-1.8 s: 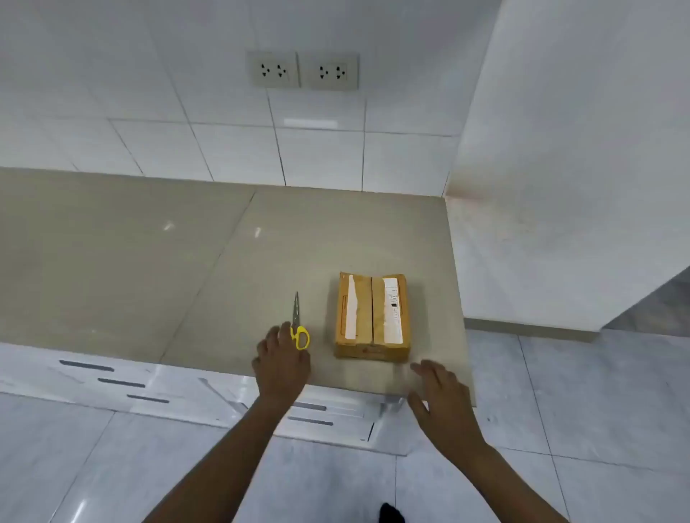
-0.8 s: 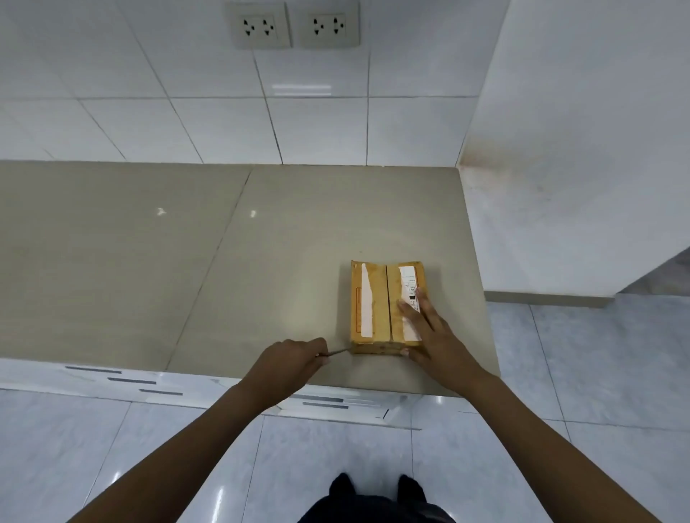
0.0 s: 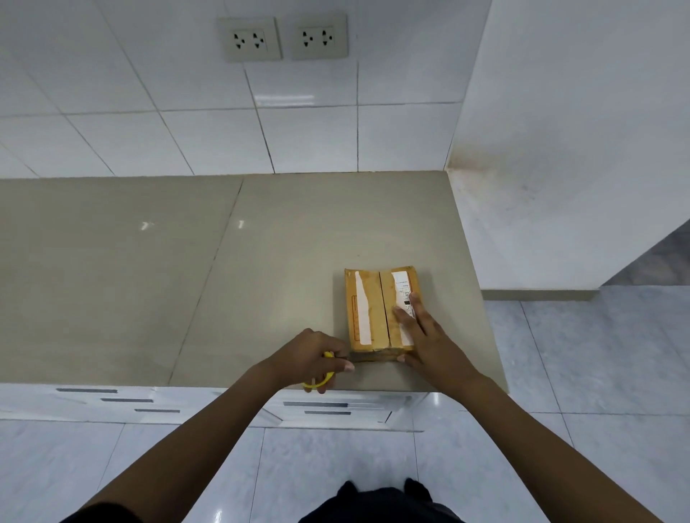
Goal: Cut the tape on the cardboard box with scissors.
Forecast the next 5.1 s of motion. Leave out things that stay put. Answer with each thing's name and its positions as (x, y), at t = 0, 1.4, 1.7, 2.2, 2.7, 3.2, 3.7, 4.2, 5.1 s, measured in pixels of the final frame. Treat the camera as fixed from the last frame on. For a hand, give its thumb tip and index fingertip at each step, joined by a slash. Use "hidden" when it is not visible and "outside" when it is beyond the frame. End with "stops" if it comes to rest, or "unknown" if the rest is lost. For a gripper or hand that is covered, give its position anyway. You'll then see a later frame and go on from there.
yellow-handled scissors: (329, 367) (298, 342) (311, 378) (338, 362) (316, 364) (329, 351) (343, 356) (318, 360) (333, 362)
left hand: (352, 365)/(339, 372) (297, 346)/(298, 342) (308, 375)/(317, 372) (337, 360)/(335, 363) (316, 365)/(315, 371) (331, 354)/(328, 361) (346, 356)/(346, 359) (316, 360)/(317, 367) (344, 357)/(344, 365)
right hand: (397, 354)/(398, 304) (362, 360)/(380, 322) (385, 362)/(398, 312) (381, 354)/(395, 313) (388, 359)/(395, 314) (385, 358)/(395, 315) (386, 358)/(395, 314) (385, 356)/(395, 313) (386, 362)/(395, 319)

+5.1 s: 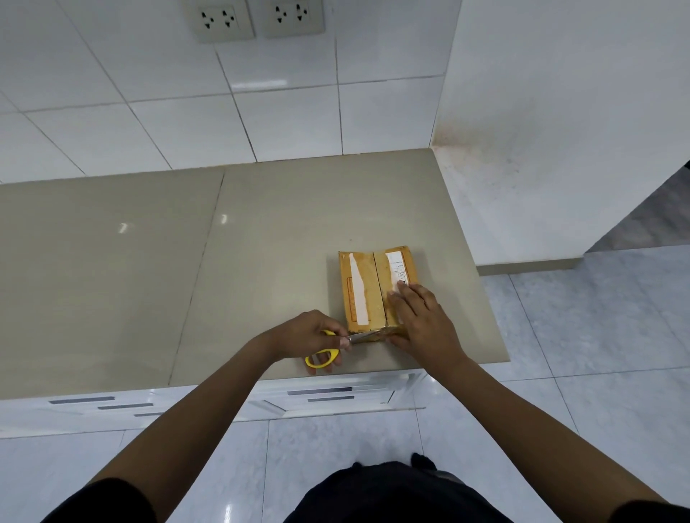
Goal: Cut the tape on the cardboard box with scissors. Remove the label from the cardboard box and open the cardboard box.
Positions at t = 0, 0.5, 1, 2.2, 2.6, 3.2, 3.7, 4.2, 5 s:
yellow-handled scissors: (337, 346) (338, 346) (285, 359) hidden hidden hidden hidden hidden (348, 327)
yellow-brown cardboard box: (379, 293) (379, 294) (380, 301) (379, 297) (378, 298) (378, 299) (377, 300) (379, 297) (403, 306)
clear tape strip: hidden hidden (382, 342) (382, 342) (382, 342) (382, 342) (382, 342) (379, 342) (412, 321)
left hand: (348, 341)/(348, 349) (342, 342)/(344, 348) (287, 360)/(285, 367) (371, 332)/(349, 285) (370, 330)/(349, 285) (368, 333)/(348, 285) (378, 335)/(350, 285) (383, 341)/(351, 285) (421, 336)/(370, 279)
right hand: (389, 342)/(395, 299) (384, 332)/(394, 297) (388, 345)/(386, 328) (375, 338)/(377, 333) (369, 343)/(372, 338) (368, 338)/(377, 331) (396, 352)/(396, 319) (390, 345)/(374, 320) (421, 274)/(403, 277)

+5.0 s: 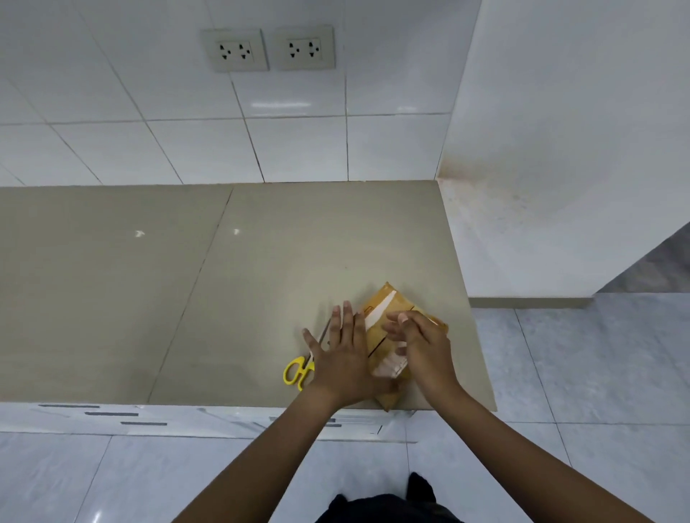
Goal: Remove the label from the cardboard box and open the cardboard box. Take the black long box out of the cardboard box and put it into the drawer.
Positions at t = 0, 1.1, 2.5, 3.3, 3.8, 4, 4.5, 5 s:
yellow-brown cardboard box: (388, 343) (375, 329) (371, 322) (378, 329) (375, 335) (378, 334) (381, 315) (380, 305)
clear tape strip: (392, 361) (533, 304) hidden hidden hidden hidden hidden hidden
left hand: (402, 377)/(357, 311) (384, 379)/(358, 303) (399, 324)/(337, 304) (341, 320)/(349, 308) (314, 333)/(299, 304) (379, 359)/(333, 295) (380, 368)/(337, 295) (379, 341)/(339, 282)
right hand: (406, 314)/(387, 314) (568, 315)/(553, 303) (410, 367)/(409, 349) (438, 336)/(438, 312) (408, 362)/(408, 368) (408, 365)/(410, 373) (397, 287)/(396, 264) (394, 299)/(398, 272)

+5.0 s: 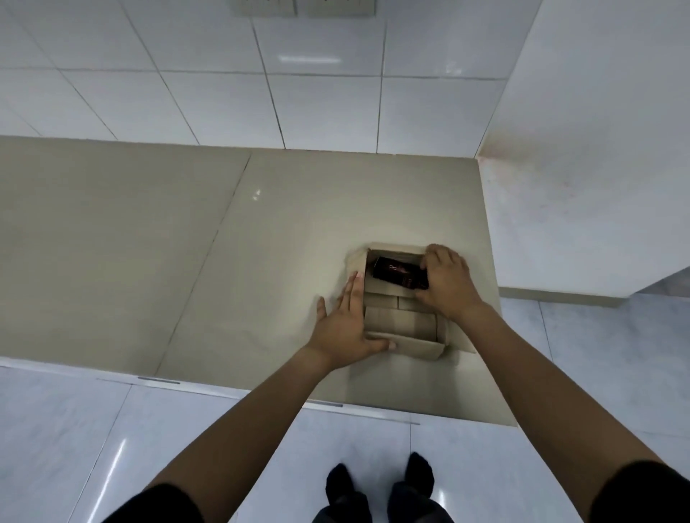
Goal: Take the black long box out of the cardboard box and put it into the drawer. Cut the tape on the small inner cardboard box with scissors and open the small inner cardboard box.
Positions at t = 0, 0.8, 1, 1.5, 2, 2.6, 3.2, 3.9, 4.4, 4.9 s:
yellow-handled scissors: (308, 367) (308, 367) (308, 367) (308, 367) (308, 367) (308, 367) (308, 367) (312, 356) (333, 329) (296, 331)
yellow-brown cardboard box: (402, 302) (399, 297) (399, 297) (399, 297) (399, 297) (399, 297) (399, 297) (398, 286) (403, 276) (410, 298)
long black box: (400, 273) (335, 392) (339, 383) (341, 375) (329, 428) (338, 448) hidden hidden hidden hidden
white drawer: (315, 403) (315, 403) (315, 403) (305, 402) (301, 427) (297, 439) (306, 407) (312, 395) stops
left hand: (396, 342)/(358, 272) (215, 388)/(218, 383) (248, 451)/(261, 453) (271, 396)/(308, 400) (266, 443)/(303, 446) (271, 480)/(308, 478) (308, 404)/(326, 403) (311, 381)/(313, 386) (310, 381)/(315, 359) (300, 333)/(314, 328)
right hand: (417, 294)/(424, 264) (353, 403)/(359, 372) (359, 395)/(364, 370) (358, 381)/(367, 363) (344, 435)/(352, 407) (346, 444)/(355, 420) (381, 425)/(373, 414) (398, 371)/(408, 324) (428, 339)/(422, 324) (442, 290)/(427, 279)

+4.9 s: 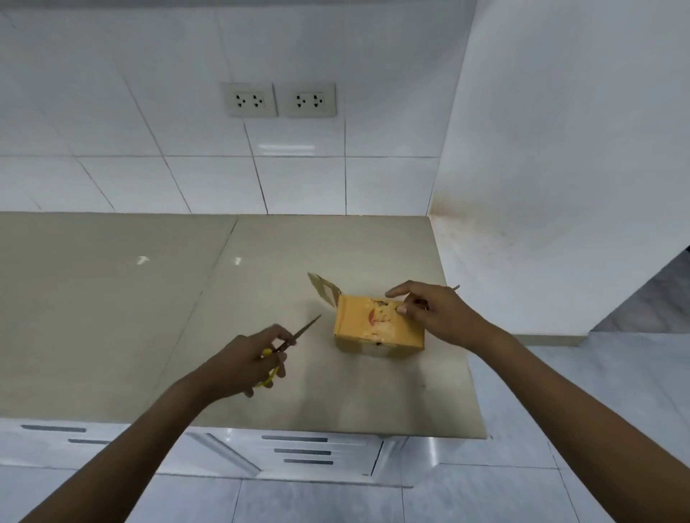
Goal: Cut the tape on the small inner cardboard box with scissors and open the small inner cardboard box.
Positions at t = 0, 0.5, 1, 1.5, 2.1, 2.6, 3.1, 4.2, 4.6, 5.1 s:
yellow-handled scissors: (280, 352) (302, 324) (324, 327) (308, 316) (335, 325) (333, 312) (290, 324) (319, 382) stops
left hand: (283, 352)/(296, 346) (315, 317)/(306, 325) (337, 320)/(327, 330) (323, 307)/(311, 316) (348, 316)/(336, 326) (341, 309)/(326, 312) (293, 320)/(286, 333) (340, 321)/(359, 278) (351, 333)/(355, 295) (351, 335)/(354, 297)
right hand: (399, 307)/(387, 299) (393, 334)/(392, 285) (394, 332)/(393, 283) (393, 331)/(392, 283) (391, 331)/(391, 283) (391, 320)/(387, 288) (367, 311)/(372, 296) (369, 309)/(371, 286) (369, 316)/(363, 303) (368, 312)/(360, 298)

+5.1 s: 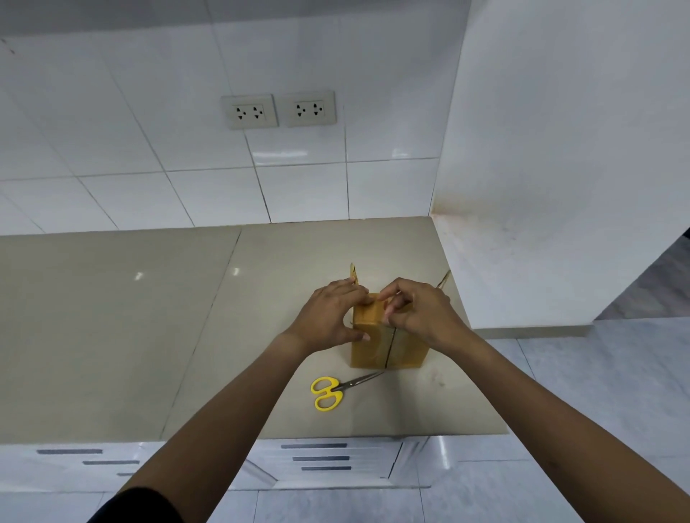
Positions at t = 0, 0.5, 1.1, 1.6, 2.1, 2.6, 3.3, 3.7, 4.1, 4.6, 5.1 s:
yellow-brown cardboard box: (390, 329) (391, 330) (390, 332) (392, 329) (391, 327) (386, 320) (349, 292) (336, 292) (340, 291) (347, 296) (358, 308)
clear tape strip: (391, 338) (392, 339) (390, 344) (392, 342) (397, 357) (399, 363) (464, 301) (472, 362) (511, 385) (453, 390) (453, 390)
left hand: (370, 339)/(369, 301) (369, 339)/(367, 303) (367, 340)/(368, 303) (368, 340)/(366, 302) (368, 332)/(368, 296) (366, 326)/(353, 296) (317, 301)/(313, 299) (313, 302)/(308, 303) (315, 300)/(307, 305) (325, 305)/(317, 307) (330, 307)/(324, 317)
right hand: (387, 315)/(378, 302) (386, 318)/(377, 307) (379, 314)/(375, 300) (390, 327)/(390, 318) (410, 343)/(411, 342) (405, 349)/(410, 352) (484, 301)/(480, 304) (480, 343)/(480, 355) (504, 385)/(510, 387) (482, 395)/(522, 389) (429, 319)/(432, 300)

